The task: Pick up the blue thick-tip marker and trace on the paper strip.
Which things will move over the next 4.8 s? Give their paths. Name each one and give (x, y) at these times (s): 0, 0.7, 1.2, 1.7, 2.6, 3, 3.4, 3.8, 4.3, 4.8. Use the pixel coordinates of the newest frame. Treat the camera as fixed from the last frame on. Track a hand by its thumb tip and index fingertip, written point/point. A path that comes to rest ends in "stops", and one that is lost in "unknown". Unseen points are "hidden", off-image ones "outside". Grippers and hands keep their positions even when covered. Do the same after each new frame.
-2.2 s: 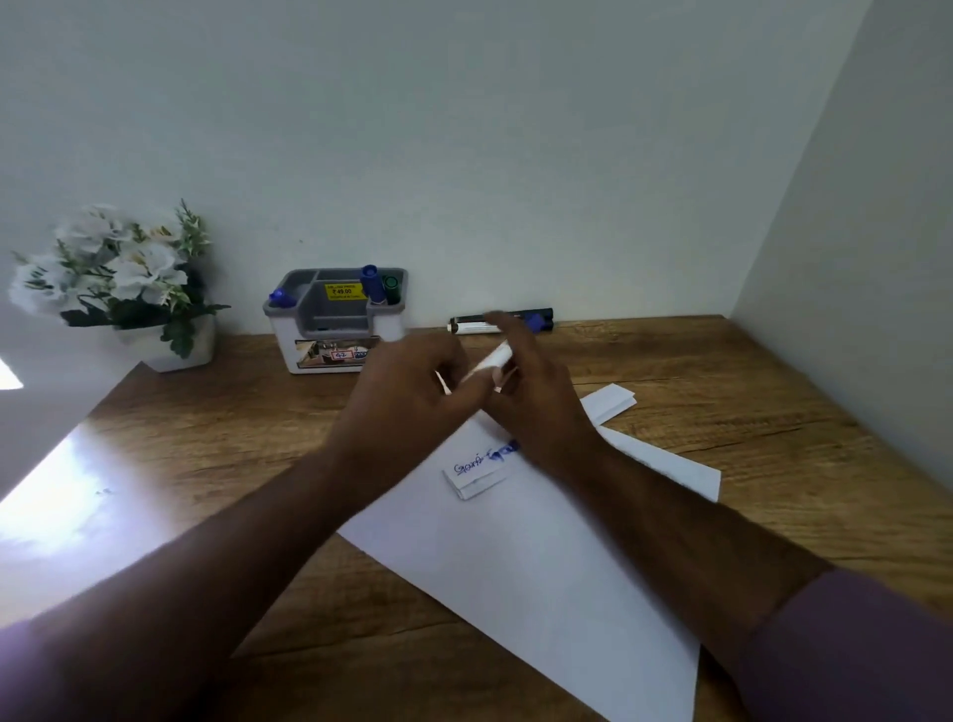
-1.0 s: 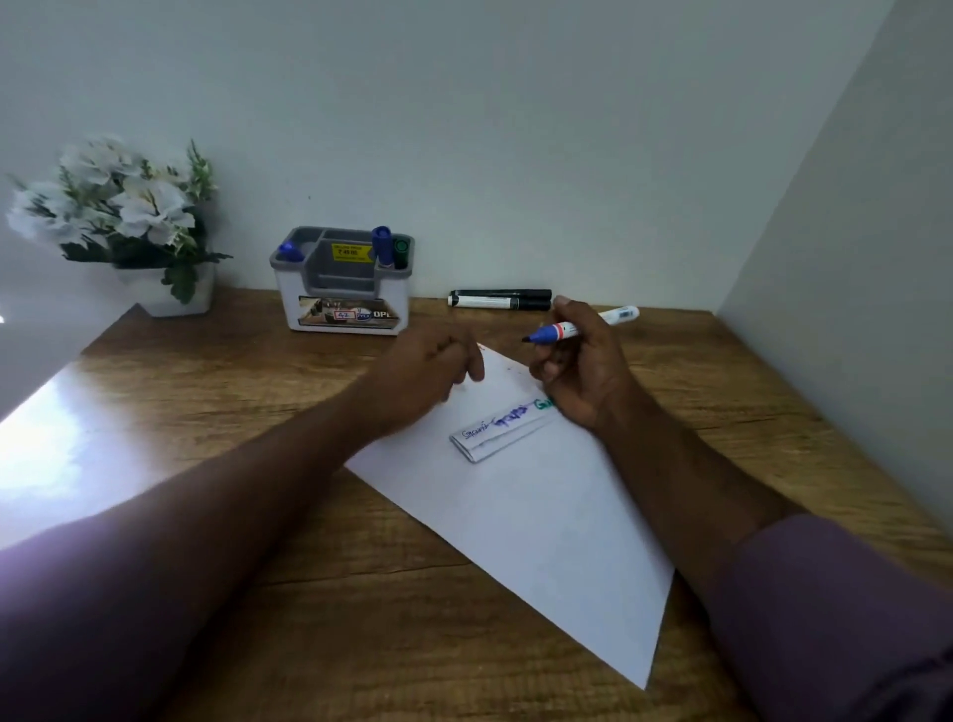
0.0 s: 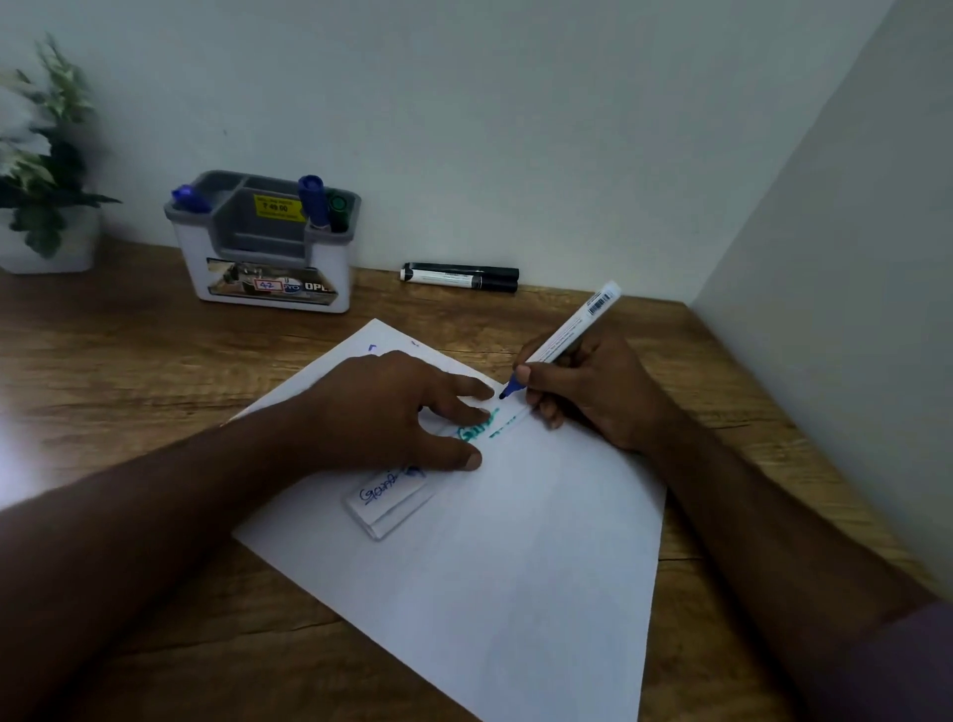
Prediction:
white marker with blue cap: (563, 338) (564, 338) (567, 334) (570, 330) (571, 332) (589, 323) (572, 327) (552, 285) (486, 298) (440, 313)
left hand: (485, 458)/(497, 414) (484, 458)/(495, 415) (483, 458)/(495, 416) (484, 460)/(496, 417) (483, 460)/(495, 418) (486, 458)/(496, 417) (482, 458)/(497, 416) (480, 463)/(490, 414) (316, 236)/(403, 245) (352, 244)/(393, 220)
right hand: (511, 369)/(514, 371) (513, 374)/(516, 378) (521, 370)/(525, 377) (526, 366)/(531, 374) (527, 367)/(530, 372) (540, 348)/(543, 359) (525, 358)/(528, 365) (518, 275)/(507, 282) (440, 306)/(444, 306) (383, 338)/(390, 325)

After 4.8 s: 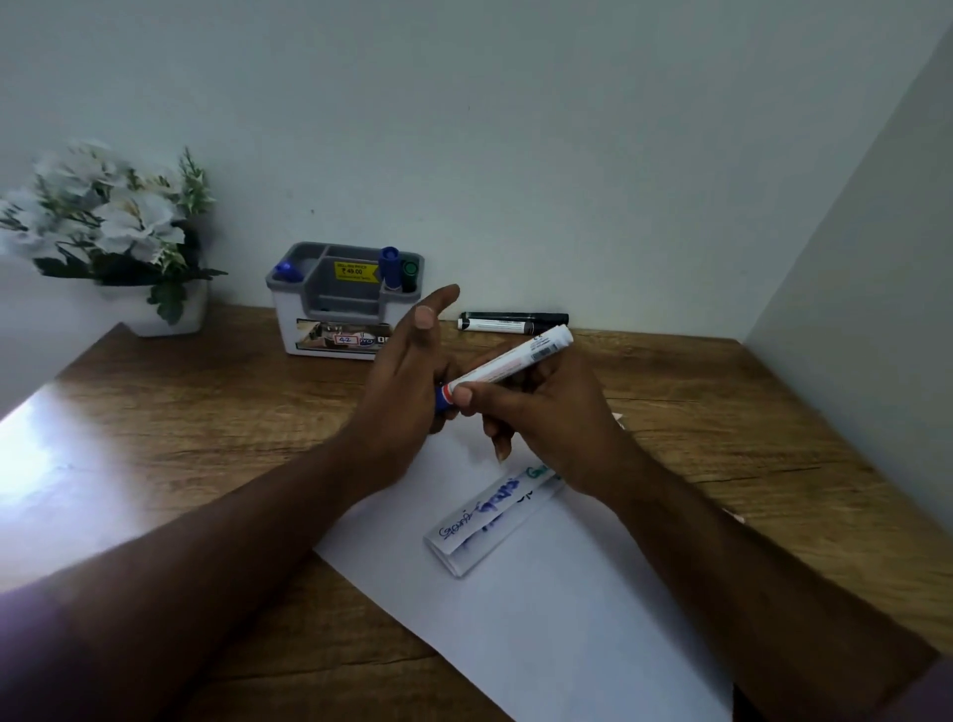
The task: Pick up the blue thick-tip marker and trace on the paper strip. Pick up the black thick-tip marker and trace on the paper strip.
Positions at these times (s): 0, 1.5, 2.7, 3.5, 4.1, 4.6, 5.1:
white marker with blue cap: (505, 365) hidden (286, 267) stops
white marker with black cap: (511, 325) (511, 325) (623, 348) (605, 387) (604, 382) (588, 389) (630, 369)
folded paper strip with writing: (526, 487) (526, 487) (529, 486) (547, 494) (547, 494) (547, 494) (523, 506)
left hand: (430, 308)/(461, 283) (277, 232)/(276, 191) (535, 487)/(534, 463) (561, 413)/(542, 404) (521, 401)/(523, 393) (560, 407)/(536, 411) (580, 440)/(555, 446)
right hand: (456, 389)/(462, 377) (379, 368)/(380, 350) (564, 348)/(567, 349) (563, 384)/(579, 396) (580, 340)/(565, 383) (581, 346)/(552, 398) (609, 333)/(574, 363)

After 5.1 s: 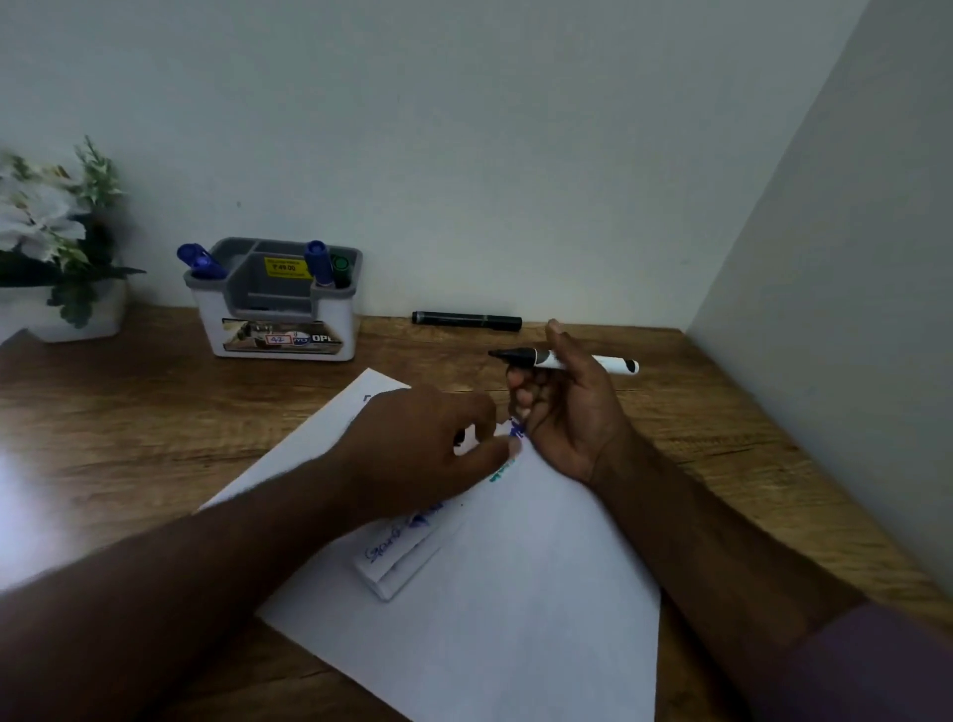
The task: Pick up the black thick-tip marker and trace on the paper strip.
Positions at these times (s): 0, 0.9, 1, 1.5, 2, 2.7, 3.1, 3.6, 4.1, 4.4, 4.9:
white marker with black cap: (566, 360) (591, 376) (590, 379) (594, 374) (592, 370) (600, 366) (598, 371) (592, 378) (584, 368) (616, 329) (520, 369)
left hand: (513, 433)/(493, 440) (503, 468)/(525, 440) (513, 475)/(524, 444) (512, 475)/(523, 448) (513, 476)/(520, 448) (514, 475)/(521, 449) (512, 475)/(520, 447) (512, 474)/(521, 446) (514, 473)/(523, 442) (520, 474)/(515, 418) (478, 429)/(466, 340)
right hand: (542, 325)/(511, 356) (540, 384)/(539, 404) (538, 391)/(538, 408) (545, 389)/(551, 407) (547, 382)/(554, 405) (555, 377)/(560, 397) (548, 387)/(549, 400) (544, 391)/(545, 409) (533, 385)/(538, 401) (566, 320)/(576, 337) (448, 372)/(461, 386)

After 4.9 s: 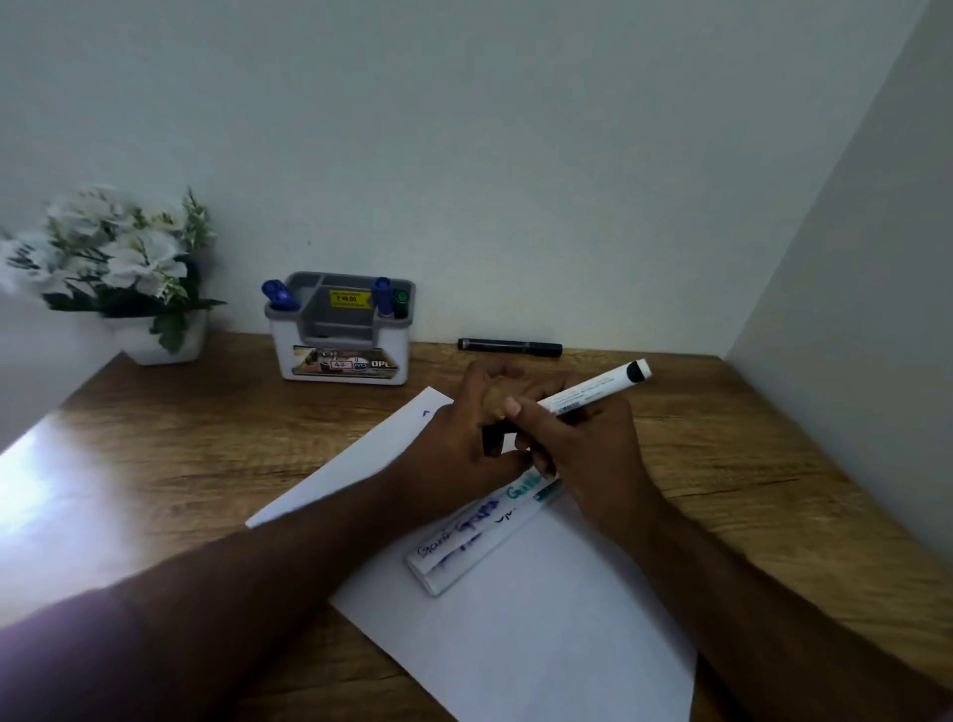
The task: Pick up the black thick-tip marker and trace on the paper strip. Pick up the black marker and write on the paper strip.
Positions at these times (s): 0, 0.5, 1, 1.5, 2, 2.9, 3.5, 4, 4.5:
white marker with black cap: (573, 397) (538, 377) (236, 161) (320, 267) (357, 299) stops
all-black marker: (509, 347) (509, 347) (509, 347) (509, 347) (509, 347) (510, 327) (631, 362) (564, 430) (556, 453)
folded paper strip with writing: (509, 505) (509, 505) (509, 505) (509, 505) (509, 505) (509, 505) (509, 505) (487, 507) (482, 513)
left hand: (530, 453)/(520, 368) (503, 413)/(504, 343) (223, 156)/(221, 137) (333, 250)/(314, 230) (352, 304)/(307, 177) (459, 362)/(452, 346) (401, 439)/(411, 483) (468, 534)/(493, 498) (463, 534)/(493, 502)
right hand: (506, 399)/(519, 412) (458, 379)/(475, 378) (401, 310)/(407, 287) (400, 371)/(401, 357) (407, 371)/(405, 364) (508, 348)/(503, 335) (614, 339)/(592, 345) (514, 459)/(509, 457) (500, 482)/(501, 488)

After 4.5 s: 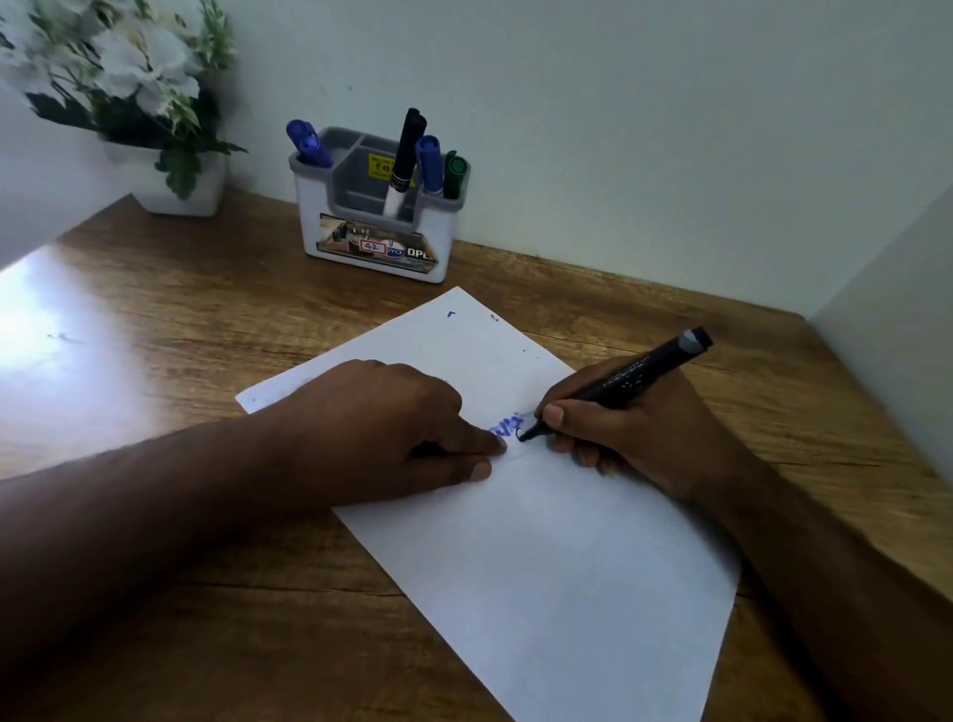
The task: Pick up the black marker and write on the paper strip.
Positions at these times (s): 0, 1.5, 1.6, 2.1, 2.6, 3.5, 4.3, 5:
all-black marker: (618, 384) (628, 358) (630, 361) (645, 357) (678, 338) (502, 350) (448, 301) (356, 126)
left hand: (493, 456)/(529, 428) (491, 465)/(528, 436) (491, 464)/(527, 437) (493, 463)/(524, 435) (495, 462)/(526, 431) (464, 381)/(436, 335) (430, 329)/(412, 298) (359, 115)/(365, 60)
right hand: (541, 407)/(542, 414) (558, 382)/(566, 400) (557, 382)/(564, 399) (574, 364)/(576, 384) (592, 329)/(592, 340) (466, 349)/(459, 337) (423, 338)/(445, 297) (384, 322)/(390, 334)

